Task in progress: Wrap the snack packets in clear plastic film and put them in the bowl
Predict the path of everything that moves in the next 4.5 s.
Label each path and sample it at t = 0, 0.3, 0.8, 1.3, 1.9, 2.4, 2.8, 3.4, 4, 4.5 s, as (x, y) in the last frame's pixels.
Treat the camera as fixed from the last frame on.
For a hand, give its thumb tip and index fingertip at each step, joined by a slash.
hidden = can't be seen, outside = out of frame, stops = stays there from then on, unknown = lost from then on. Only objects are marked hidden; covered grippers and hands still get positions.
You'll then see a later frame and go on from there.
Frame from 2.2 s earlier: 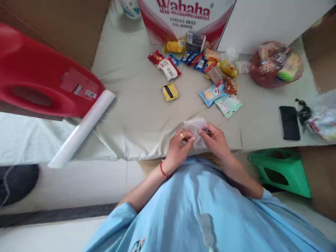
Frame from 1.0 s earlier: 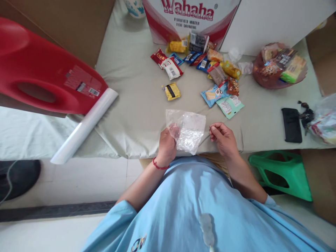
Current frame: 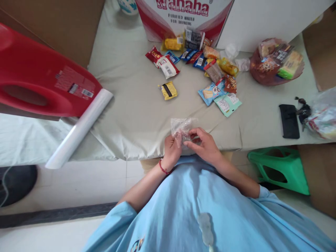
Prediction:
clear plastic film sheet: (183, 131) (180, 131) (184, 133) (190, 129) (192, 128) (192, 124) (191, 124) (191, 125) (183, 122) (181, 120)
left hand: (181, 129)/(185, 141) (178, 129)/(183, 138) (180, 130)/(179, 143) (162, 124)/(174, 132) (162, 119)/(172, 129) (162, 119)/(174, 126) (171, 137)/(166, 128) (164, 130)/(160, 127) (152, 133)/(157, 142) (186, 139)/(182, 141)
right hand: (184, 142)/(187, 137) (190, 135)/(190, 137) (193, 133)/(195, 136) (214, 131)/(217, 131) (223, 120)/(223, 121) (181, 143)/(179, 140) (187, 136)/(183, 136) (226, 129)/(217, 124) (209, 134)/(207, 134) (202, 128)/(203, 129)

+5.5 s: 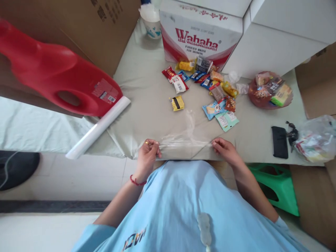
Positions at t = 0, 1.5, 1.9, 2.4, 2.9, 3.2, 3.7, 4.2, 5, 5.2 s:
clear plastic film sheet: (188, 140) (182, 132) (187, 131) (186, 133) stops
yellow snack packet with black stripe: (177, 104) (177, 104) (177, 104) (177, 104) (177, 104) (177, 104) (177, 104) (177, 104) (182, 96) (198, 86)
left hand: (162, 141)/(158, 145) (160, 127)/(158, 124) (170, 126)/(173, 119) (171, 126)/(174, 117) (176, 131)/(175, 116) (176, 131)/(175, 116) (177, 139)/(179, 122) (173, 130)/(175, 117) (174, 131)/(174, 117) (175, 131)/(172, 115)
right hand: (212, 143)/(213, 144) (205, 131)/(206, 131) (217, 118)/(216, 121) (205, 142)/(203, 138) (218, 141)/(219, 141) (211, 149)/(205, 149) (213, 136)/(207, 133) (208, 143)/(205, 135) (186, 93)/(187, 95) (202, 87)/(203, 90)

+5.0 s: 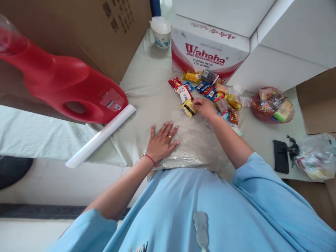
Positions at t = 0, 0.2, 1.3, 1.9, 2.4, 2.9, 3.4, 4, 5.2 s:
clear plastic film sheet: (192, 145) (192, 145) (192, 145) (192, 145) (192, 145) (192, 145) (192, 145) (192, 145) (189, 138)
yellow snack packet with black stripe: (188, 108) (207, 103) (189, 140) stops
red snack packet with yellow lettering: (208, 90) hidden hidden hidden (208, 118) (195, 139) (193, 138) stops
white and red snack packet: (184, 93) (184, 93) (196, 98) (201, 105) stops
left hand: (178, 141)/(178, 126) (178, 141)/(176, 125) (178, 141)/(176, 124) (177, 140)/(176, 124) (178, 140)/(176, 124) (178, 140)/(176, 124) (178, 140)/(176, 124) (173, 142)/(172, 126) (162, 150)/(173, 140)
right hand: (192, 104)/(192, 105) (209, 101)/(209, 103) (198, 103)/(197, 94) unknown

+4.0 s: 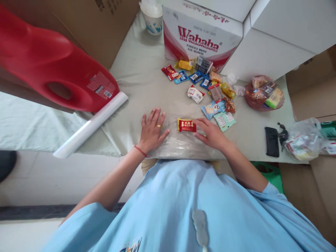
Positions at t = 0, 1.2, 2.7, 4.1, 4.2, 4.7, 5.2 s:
clear plastic film sheet: (184, 137) (184, 126) (179, 120) (191, 127) (191, 127) (194, 125) (187, 128)
red snack packet with yellow lettering: (187, 125) (187, 125) (184, 125) (177, 124) (176, 123) (179, 124) (181, 122)
left hand: (168, 130)/(167, 115) (157, 139)/(168, 129) (176, 129)/(183, 122) (167, 114)/(159, 106) (169, 120)/(162, 111) (179, 126)/(183, 123) (183, 136)/(187, 124)
right hand: (193, 136)/(190, 122) (205, 121)/(203, 123) (186, 117)/(183, 117) (176, 132)/(171, 131) (176, 131)/(172, 130) (181, 132)/(176, 132) (198, 134)/(200, 130)

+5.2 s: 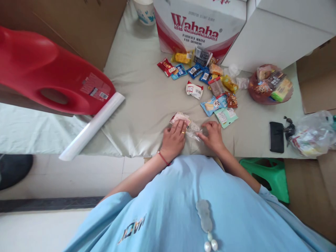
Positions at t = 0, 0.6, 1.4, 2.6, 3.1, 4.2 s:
clear plastic film sheet: (187, 126) (175, 122) (178, 134) hidden (271, 78) (277, 92)
yellow snack packet with black stripe: hidden hidden (177, 134) hidden hidden (277, 92)
crumpled clear plastic film piece: (243, 83) (243, 83) (243, 83) (243, 83) (243, 83) (204, 131)
left hand: (183, 135)/(187, 122) (181, 142)/(186, 129) (183, 127)/(184, 124) (157, 141)/(157, 138) (156, 141)/(158, 138) (202, 138)/(200, 143)
right hand: (198, 132)/(201, 127) (180, 114)/(177, 113) (187, 126)/(184, 121) unknown

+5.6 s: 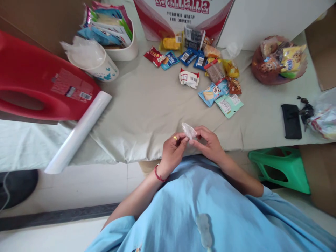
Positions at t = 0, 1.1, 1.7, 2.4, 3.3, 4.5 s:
crumpled clear plastic film piece: (189, 132) (190, 138) (192, 130) (186, 143) (176, 143) (188, 133)
left hand: (188, 137)/(188, 139) (189, 134)/(185, 138) (179, 138)/(172, 142) (184, 141)/(181, 135) (159, 128)/(176, 133) (153, 125)/(170, 124)
right hand: (190, 141)/(190, 138) (193, 142)/(197, 141) (212, 123)/(205, 126) (191, 129)/(191, 132) (186, 131)/(188, 134) (177, 143)/(177, 143)

